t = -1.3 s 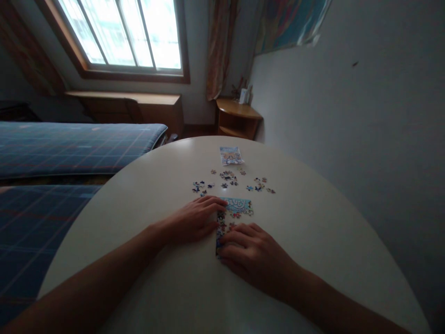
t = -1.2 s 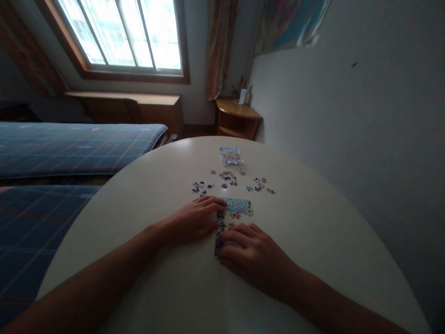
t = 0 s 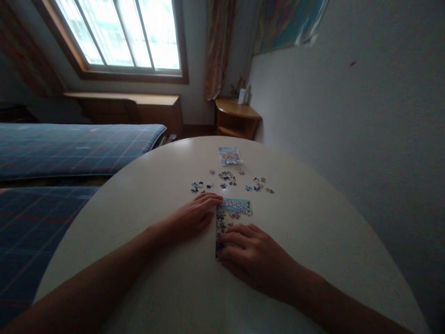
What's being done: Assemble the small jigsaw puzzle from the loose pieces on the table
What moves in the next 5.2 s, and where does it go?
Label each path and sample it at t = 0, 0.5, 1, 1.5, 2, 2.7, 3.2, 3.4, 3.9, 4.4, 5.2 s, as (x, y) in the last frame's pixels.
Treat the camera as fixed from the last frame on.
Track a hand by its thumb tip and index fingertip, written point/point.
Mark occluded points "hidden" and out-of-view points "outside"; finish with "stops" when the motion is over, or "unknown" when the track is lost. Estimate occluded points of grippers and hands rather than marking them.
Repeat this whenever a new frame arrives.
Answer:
left hand: (211, 213)/(224, 206) (210, 210)/(224, 204) (215, 215)/(225, 205) (214, 214)/(225, 204) (215, 214)/(224, 207) (218, 220)/(224, 208) (220, 228)/(226, 208) (219, 233)/(227, 207) (218, 250)/(230, 212) stops
right hand: (222, 259)/(221, 258) (224, 259)/(221, 259) (221, 261)/(214, 258) (221, 261)/(215, 257) (222, 261)/(217, 259) (250, 214)/(240, 206) (247, 216)/(239, 208) (253, 228)/(251, 222) (260, 267)/(258, 247) (253, 207)/(251, 207) (250, 205)/(245, 198)

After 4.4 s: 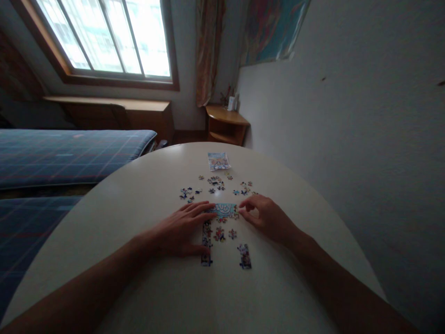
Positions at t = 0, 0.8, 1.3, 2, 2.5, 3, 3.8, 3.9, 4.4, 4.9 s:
left hand: (207, 254)/(219, 215) (208, 252)/(219, 217) (208, 252)/(218, 216) (208, 252)/(218, 216) (209, 252)/(217, 210) (207, 251)/(216, 206) (191, 201)/(190, 191) (188, 201)/(187, 191) (187, 199)/(185, 189) (183, 197)/(181, 185)
right hand: (240, 210)/(239, 210) (238, 208)/(234, 202) stops

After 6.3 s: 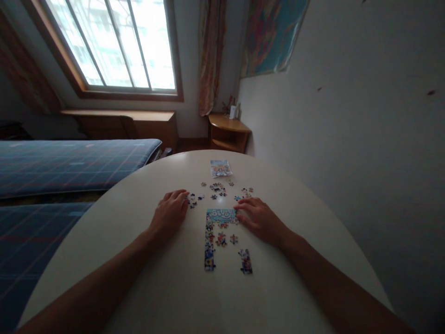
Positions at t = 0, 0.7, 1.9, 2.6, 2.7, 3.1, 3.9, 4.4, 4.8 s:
single jigsaw piece: (215, 186) (215, 186) (215, 186) (215, 186) (216, 186) (212, 187) (209, 191) (217, 200) (223, 211)
left hand: (187, 200)/(189, 194) (205, 190)/(207, 185) (206, 190)/(206, 188) (213, 191)/(214, 186) (217, 189)/(218, 184) (209, 189)/(213, 189) (209, 194)/(209, 193) (215, 200)/(216, 201) (218, 210)/(218, 210)
right hand: (238, 215)/(234, 209) (238, 216)/(234, 209) (238, 216)/(233, 210) (238, 216)/(233, 210) (238, 216)/(233, 209) (238, 216)/(233, 209) (237, 216)/(233, 209) (236, 214)/(234, 209) (245, 209)/(236, 207)

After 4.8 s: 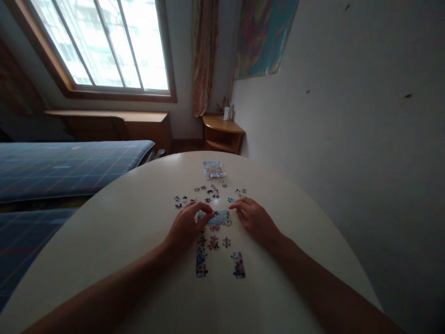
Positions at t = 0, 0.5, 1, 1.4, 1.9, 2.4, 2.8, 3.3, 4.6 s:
single jigsaw piece: (215, 213) (220, 218) (222, 219) (229, 222) (228, 224) stops
left hand: (210, 212)/(210, 213) (215, 218)/(216, 219) (215, 220)/(218, 218) (217, 227)/(226, 224) (218, 229)/(228, 228) (219, 230)/(228, 229) (219, 235)/(228, 230) (219, 235)/(227, 232) (221, 240)/(230, 231)
right hand: (237, 210)/(228, 209) (222, 224)/(220, 218) (226, 223)/(226, 217) (233, 227)/(232, 221) (230, 230)/(229, 225) (233, 231)/(230, 224) (231, 230)/(230, 227) (232, 230)/(230, 229) (232, 230)/(233, 232)

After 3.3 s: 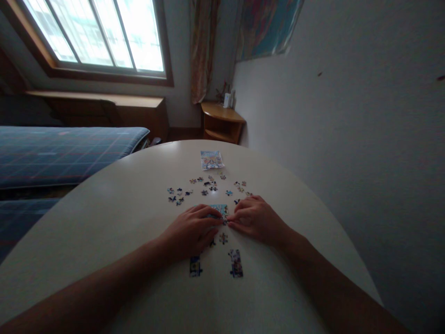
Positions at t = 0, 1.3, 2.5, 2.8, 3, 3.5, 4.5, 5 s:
single jigsaw piece: (204, 193) (204, 193) (204, 193) (204, 193) (204, 193) (204, 193) (201, 194) (195, 193)
left hand: (216, 230)/(225, 227) (218, 236)/(228, 226) (219, 235)/(227, 226) (219, 236)/(227, 226) (219, 236)/(227, 226) (218, 232)/(227, 226) (198, 200)/(203, 196) (192, 196)/(198, 193)
right hand: (230, 225)/(228, 223) (230, 225)/(231, 226) (235, 200)/(232, 198) (230, 194)/(227, 191) (232, 192)/(231, 191) (227, 196)/(220, 191) (222, 205)/(216, 202) (221, 205)/(216, 202)

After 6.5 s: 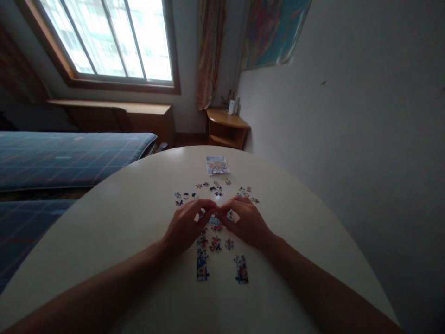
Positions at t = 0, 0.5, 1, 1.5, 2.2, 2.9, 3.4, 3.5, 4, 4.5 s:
single jigsaw piece: (216, 211) (220, 218) (219, 215) (219, 211) (221, 213) (234, 222) (231, 230) stops
left hand: (215, 209)/(215, 207) (216, 215)/(219, 214) (215, 212)/(214, 213) (214, 211)/(215, 207) (213, 212)/(216, 211) (221, 232)/(226, 226) (222, 235)/(232, 231) (222, 236)/(232, 231) (222, 235)/(230, 233) (221, 236)/(229, 234)
right hand: (216, 216)/(219, 213) (226, 218)/(223, 217) (219, 219)/(221, 212) (222, 217)/(220, 208) (224, 218)/(223, 211) (239, 226)/(234, 226) (238, 232)/(230, 236) (237, 231)/(229, 233) (234, 229)/(229, 232) (235, 232)/(232, 230)

